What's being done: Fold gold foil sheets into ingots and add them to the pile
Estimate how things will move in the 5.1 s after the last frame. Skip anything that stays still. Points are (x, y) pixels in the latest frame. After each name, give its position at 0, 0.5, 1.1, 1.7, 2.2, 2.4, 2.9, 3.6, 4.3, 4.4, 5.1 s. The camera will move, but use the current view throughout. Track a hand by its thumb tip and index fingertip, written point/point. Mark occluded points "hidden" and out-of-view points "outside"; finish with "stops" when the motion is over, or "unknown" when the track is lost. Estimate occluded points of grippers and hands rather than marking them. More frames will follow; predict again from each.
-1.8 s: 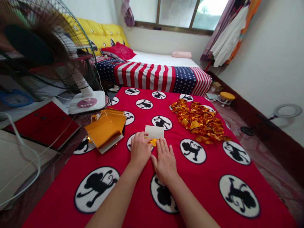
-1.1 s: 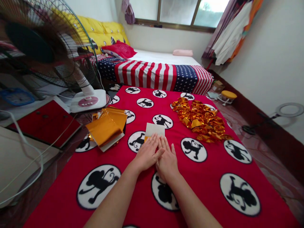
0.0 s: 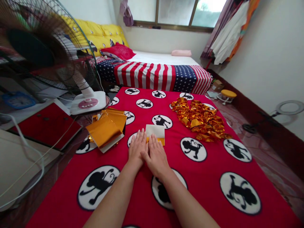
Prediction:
gold foil sheet with white backing: (155, 134) (155, 135) (155, 136) (156, 135) (156, 138) (157, 146) (153, 148) (154, 152) (154, 151) (154, 151) (155, 154)
left hand: (147, 143)/(147, 133) (148, 142)/(149, 131) (143, 143)/(147, 135) (147, 144)/(146, 132) (150, 143)/(151, 139) (149, 140)/(150, 140) (148, 139)/(147, 137) (152, 148)/(151, 138) (152, 143)/(153, 141) (151, 142)/(153, 141) (155, 147)/(156, 145)
right hand: (140, 150)/(149, 136) (152, 154)/(161, 140) (154, 154)/(160, 140) (163, 147)/(169, 133) (167, 143)/(165, 142) (169, 138)/(170, 135) (168, 139)/(169, 133) (160, 147)/(161, 140) (159, 145)/(159, 142) (160, 145)/(159, 143) (156, 147)/(156, 145)

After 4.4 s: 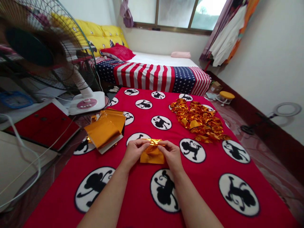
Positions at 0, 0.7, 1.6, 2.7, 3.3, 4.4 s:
left hand: (150, 143)/(152, 142) (154, 148)/(155, 146) (152, 146)/(151, 140) (152, 146)/(151, 142) (151, 145)/(149, 144) (151, 144)/(148, 143)
right hand: (158, 146)/(158, 144) (155, 148)/(155, 146) (158, 146)/(161, 136) (158, 146)/(161, 146) stops

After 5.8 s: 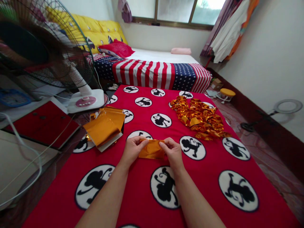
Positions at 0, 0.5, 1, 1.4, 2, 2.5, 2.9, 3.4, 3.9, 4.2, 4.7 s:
gold foil sheet with white backing: (152, 149) (153, 153) (153, 153) (153, 153) (153, 153) (153, 154) stops
left hand: (150, 141)/(149, 141) (151, 142)/(150, 144) (152, 143)/(150, 142) (149, 141)/(148, 140) (148, 141)/(147, 141) (151, 142)/(146, 145) (154, 146)/(152, 143) (153, 144)/(152, 147) stops

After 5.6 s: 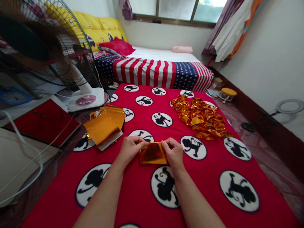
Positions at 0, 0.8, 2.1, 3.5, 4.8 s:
right hand: (162, 141)/(163, 148) (161, 141)/(162, 145) (155, 144)/(158, 142) (155, 145)/(160, 140) (156, 148)/(157, 142)

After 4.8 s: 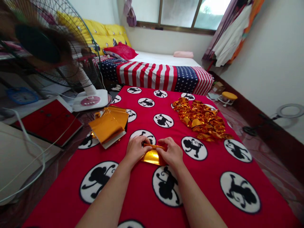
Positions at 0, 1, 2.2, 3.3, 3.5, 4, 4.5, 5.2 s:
gold foil sheet with white backing: (153, 155) (154, 153) (155, 149) (155, 150) (156, 149) (154, 150) (155, 150) (154, 153)
left hand: (151, 147)/(149, 145) (152, 142)/(152, 142) (150, 139)/(146, 142) (151, 142)/(151, 141) (150, 141)/(151, 141) (151, 143)/(151, 140) (148, 142)/(150, 141) (152, 143)/(152, 143)
right hand: (158, 148)/(158, 142) (160, 144)/(159, 144) (165, 141)/(163, 141) (165, 144)/(162, 143) (166, 144)/(162, 143) (164, 144)/(162, 143) (166, 141)/(162, 139) (158, 144)/(158, 144)

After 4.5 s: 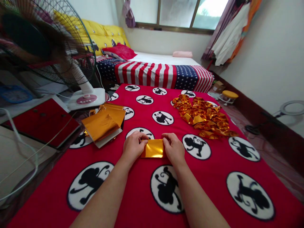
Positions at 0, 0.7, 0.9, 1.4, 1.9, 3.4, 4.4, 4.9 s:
gold foil sheet with white backing: (154, 149) (152, 152) (152, 152) (154, 149) (154, 151) (153, 147) (159, 137) (164, 128)
left hand: (146, 141)/(148, 140) (151, 141)/(151, 141) (152, 141)/(153, 142) (149, 134)/(150, 136) (156, 144)/(152, 129) (146, 132)/(147, 138) (139, 126)/(142, 132) (141, 127)/(144, 133)
right hand: (165, 139)/(162, 137) (157, 142)/(157, 142) (155, 142)/(155, 143) (159, 140)/(158, 144) (156, 142)/(155, 145) (162, 137)/(162, 143) (172, 132)/(168, 136) (172, 133)/(173, 130)

